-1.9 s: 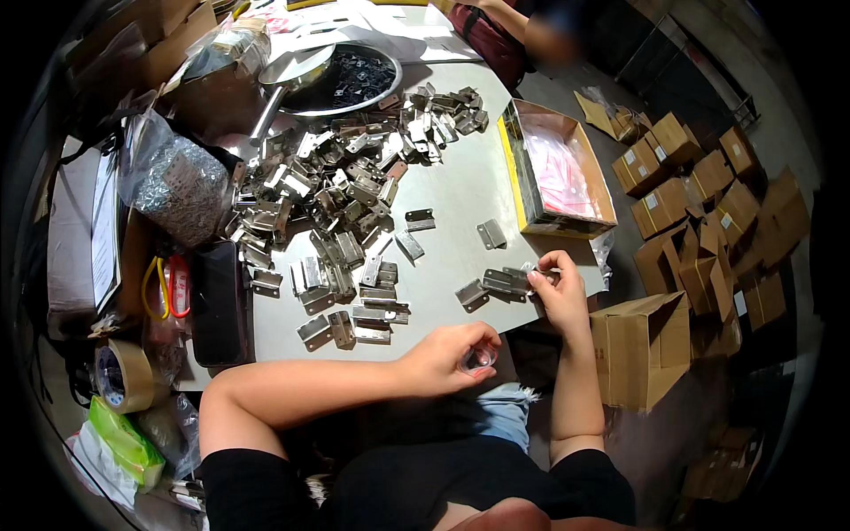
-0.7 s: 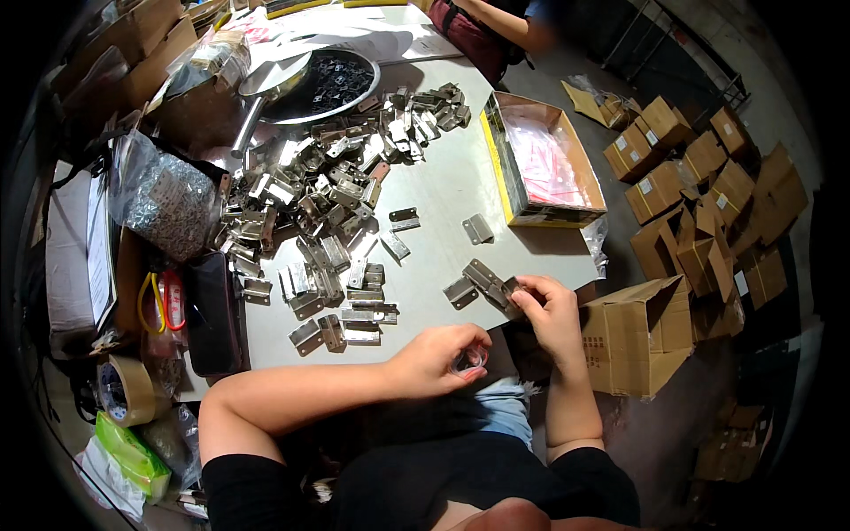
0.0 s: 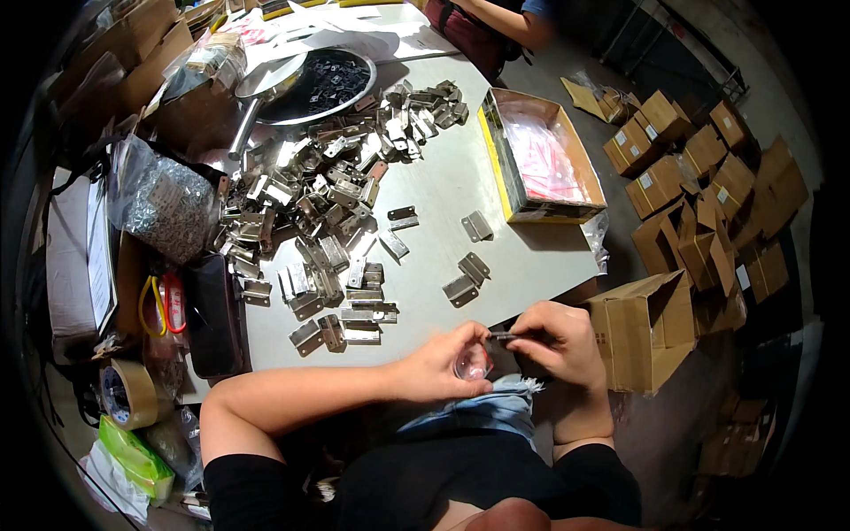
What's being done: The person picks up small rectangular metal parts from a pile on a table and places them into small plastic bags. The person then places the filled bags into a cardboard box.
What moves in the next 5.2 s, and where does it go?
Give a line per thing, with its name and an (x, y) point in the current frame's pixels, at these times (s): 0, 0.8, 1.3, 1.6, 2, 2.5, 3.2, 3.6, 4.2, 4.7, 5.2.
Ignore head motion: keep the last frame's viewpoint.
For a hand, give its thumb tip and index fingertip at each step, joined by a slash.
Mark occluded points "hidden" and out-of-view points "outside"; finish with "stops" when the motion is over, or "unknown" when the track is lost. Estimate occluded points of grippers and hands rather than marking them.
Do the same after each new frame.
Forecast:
small clear zip bag: (473, 362) (467, 371) (466, 369) (468, 360) (466, 361) (467, 367) (463, 357) (463, 359) stops
metal bracket: (460, 291) (460, 291) (457, 293) (476, 345) hidden hidden hidden hidden hidden hidden hidden
metal bracket: (477, 226) (477, 226) (477, 226) (477, 226) (477, 226) (453, 237) (440, 230) (480, 358) hidden hidden hidden
metal bracket: (402, 218) (402, 218) (402, 218) (402, 218) (402, 218) (402, 218) (432, 229) (475, 358) hidden hidden hidden
metal bracket: (393, 244) (393, 244) (393, 244) (393, 244) (393, 244) (393, 244) (393, 244) (393, 244) (393, 244) (364, 232) (414, 251)
left hand: (489, 387)/(493, 346) (488, 396)/(490, 370) (489, 393)/(492, 366) (491, 386)/(493, 357) (489, 387)/(493, 355) (493, 394)/(500, 360) (492, 384)/(497, 346) (495, 381)/(500, 337) (497, 380)/(501, 344) stops
right hand: (513, 345)/(517, 330) (498, 267)/(493, 259) (465, 288)/(459, 275) (487, 343)/(480, 328) (481, 339)/(468, 334) (458, 234)/(449, 223) (448, 237)/(453, 233) (489, 365)/(480, 350) (447, 280)/(446, 276) (379, 243)/(377, 236) (428, 262)/(423, 252)

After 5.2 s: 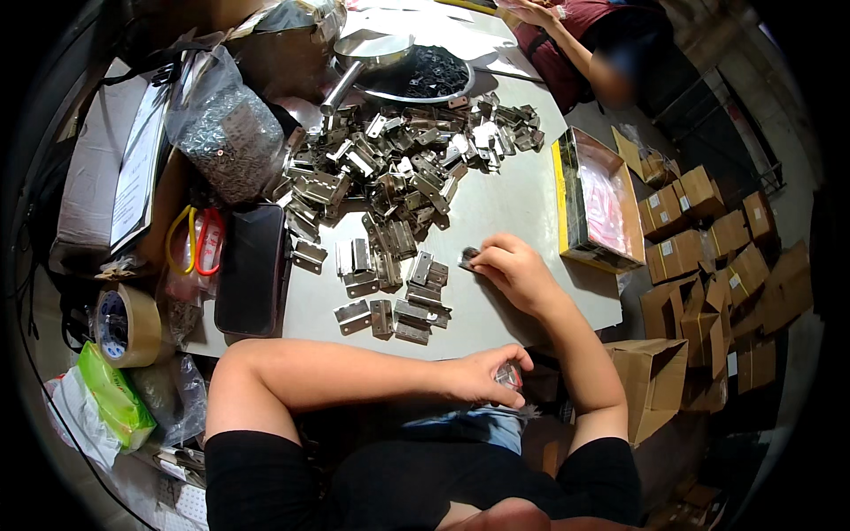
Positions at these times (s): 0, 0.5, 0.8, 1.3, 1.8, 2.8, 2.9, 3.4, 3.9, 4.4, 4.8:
small clear zip bag: (507, 376) (515, 371) (516, 374) (533, 342) (531, 319) (679, 367) (678, 371) (673, 395) hidden hidden hidden
small clear zip bag: hidden hidden hidden hidden hidden hidden hidden hidden (517, 345) (519, 369) (526, 356)
metal bracket: (470, 259) (517, 365) hidden hidden hidden hidden hidden hidden hidden hidden hidden
left hand: (521, 407)/(528, 372) (518, 396)/(523, 364) (518, 400)/(523, 363) (522, 375)/(526, 307) (501, 315)/(502, 302) (496, 328)/(494, 313) (495, 327)/(493, 312) (507, 335)/(503, 319) (521, 348)/(531, 343) (519, 364)/(523, 365) (521, 363)/(517, 356)
right hand: (480, 273)/(479, 262) (533, 362)/(526, 352) (518, 375)/(513, 365) (528, 360)/(535, 351) (523, 326)/(529, 313) (670, 363)/(672, 371) (671, 332)/(672, 338) (596, 215)/(597, 210) (540, 358)/(536, 360) (531, 373)/(529, 372) (557, 360)/(555, 350)

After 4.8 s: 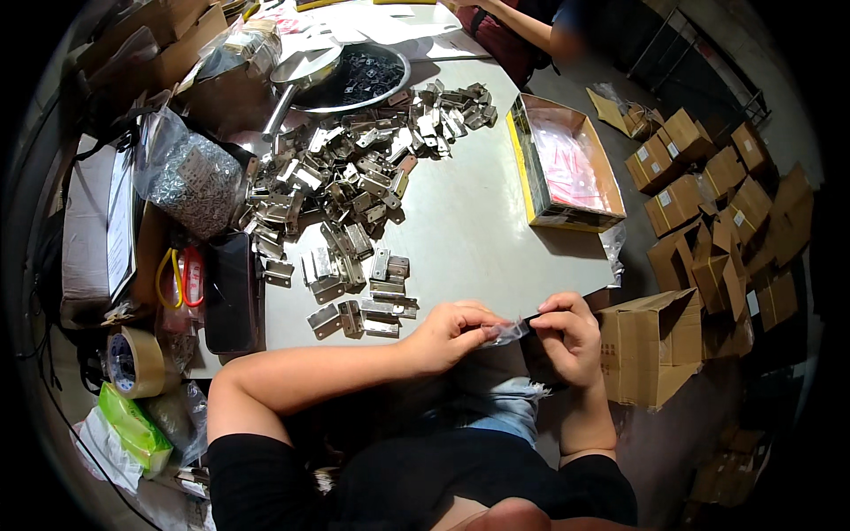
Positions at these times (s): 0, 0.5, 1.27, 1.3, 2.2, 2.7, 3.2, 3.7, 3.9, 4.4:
small clear zip bag: (506, 335) (497, 354) (491, 393) (492, 392) (493, 389) (489, 362) (485, 373) (485, 367) (485, 364) (488, 375)
metal bracket: hidden hidden hidden hidden (490, 310) (500, 346) hidden hidden hidden hidden
metal bracket: hidden hidden hidden hidden (512, 275) (512, 275) (521, 275) (524, 288) (496, 347) hidden
left hand: (502, 343)/(498, 336) (497, 363)/(512, 316) (484, 410)/(499, 387) (485, 409)/(499, 385) (489, 408)/(497, 382) (504, 385)/(502, 372) (501, 399)/(502, 378) (501, 394)/(503, 372) (501, 389)/(504, 366) (500, 403)/(506, 376)
right hand: (541, 334)/(535, 323) (495, 401)/(494, 372) (371, 311)/(349, 281) (386, 312)/(363, 281) (499, 315)/(507, 297) (511, 346)/(511, 339) (523, 269)/(529, 263) (536, 289)/(536, 282) (507, 345)/(504, 336) (500, 296)/(504, 291)

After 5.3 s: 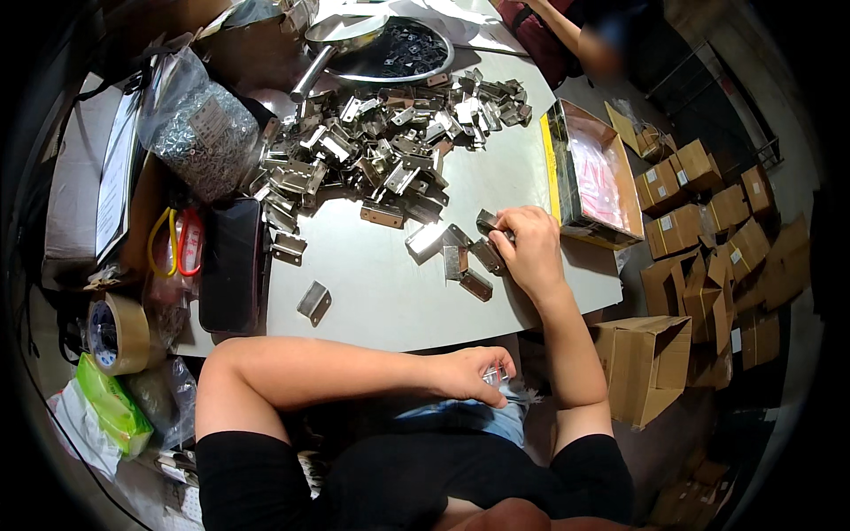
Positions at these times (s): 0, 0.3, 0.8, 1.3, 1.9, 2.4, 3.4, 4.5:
small clear zip bag: (495, 377) (501, 367) (496, 363) (503, 372) (503, 367) (493, 350) (495, 366) (495, 299)
metal bracket: (489, 222) (510, 272) (501, 363) hidden hidden hidden hidden hidden
metal bracket: (454, 262) (454, 262) (454, 262) (454, 262) (461, 246) (511, 353) hidden hidden
left hand: (504, 408)/(509, 380) (512, 399)/(520, 368) (518, 390)/(528, 358) (511, 405)/(524, 371) (514, 397)/(521, 364) (512, 378)/(519, 347) (515, 393)/(522, 353) (493, 300)/(494, 281)
right hand: (496, 231)/(502, 226) (518, 304)/(522, 290) (513, 374)/(512, 359) (461, 256)/(450, 250) (474, 231)/(483, 223) (528, 351)/(531, 341) (507, 363)/(512, 350) (512, 313)/(522, 302)

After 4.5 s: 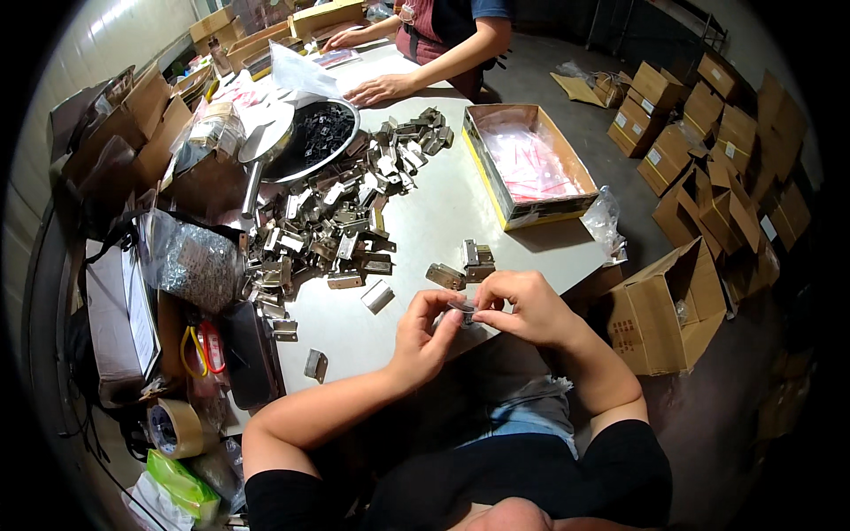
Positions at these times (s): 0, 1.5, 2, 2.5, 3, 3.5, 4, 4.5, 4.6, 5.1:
small clear zip bag: hidden hidden (528, 230) (497, 350) (491, 350) (483, 374) (497, 374) stops
left hand: (460, 315)/(456, 298) (466, 326)/(460, 315) (465, 321)/(483, 308) (486, 337)/(498, 338) (489, 357)/(484, 350) (495, 375)/(498, 339) (503, 391)/(506, 361) stops
right hand: (481, 320)/(486, 308) (535, 165)/(532, 159) (548, 239)/(536, 231) (516, 344)/(505, 340) (516, 357)/(505, 343) (499, 401)/(490, 385) (478, 273)/(450, 265) (478, 285)/(452, 264) (478, 282)/(454, 259) (469, 286)/(455, 271)

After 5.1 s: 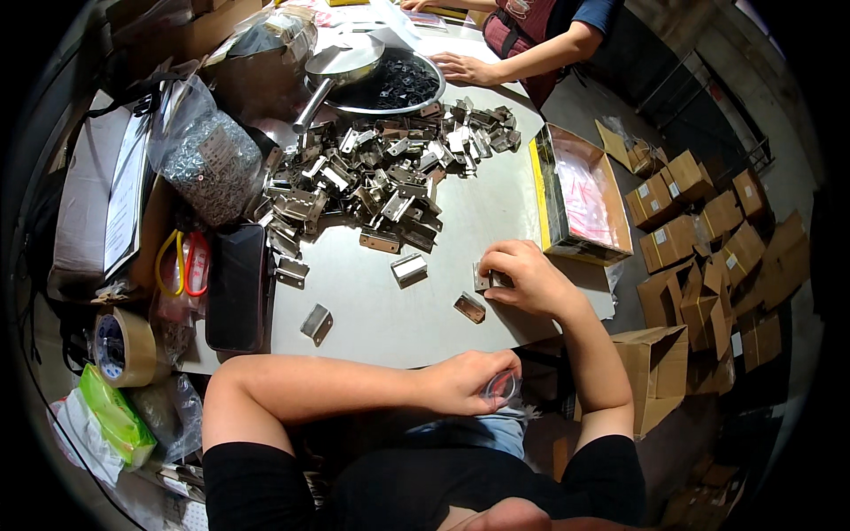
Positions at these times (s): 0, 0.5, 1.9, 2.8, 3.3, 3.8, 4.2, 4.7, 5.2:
small clear zip bag: (501, 388) (497, 346) (498, 378) (499, 366) (494, 356) (494, 365) (494, 375) stops
metal bracket: (483, 276) (522, 327) hidden hidden hidden hidden hidden hidden hidden
metal bracket: hidden (515, 276) (513, 276) (533, 274) (517, 338) (513, 365) hidden hidden hidden
metal bracket: hidden hidden hidden (475, 289) (475, 289) (475, 289) (475, 289) (501, 306) (543, 270)
left hand: (502, 404)/(514, 376) (516, 369)/(518, 342) (504, 407)/(508, 389) (515, 393)/(518, 372) (514, 382)/(518, 358) (512, 390)/(519, 361) (507, 401)/(511, 376) (506, 409)/(509, 385) (505, 408)/(510, 383)
right hand: (495, 292)/(488, 273) (526, 311)/(517, 308) (528, 287)/(518, 282) (544, 285)/(540, 261) (524, 363)/(516, 324) (527, 367)/(511, 351) (503, 357)/(508, 351) (511, 307)/(503, 289) (549, 262)/(548, 248)

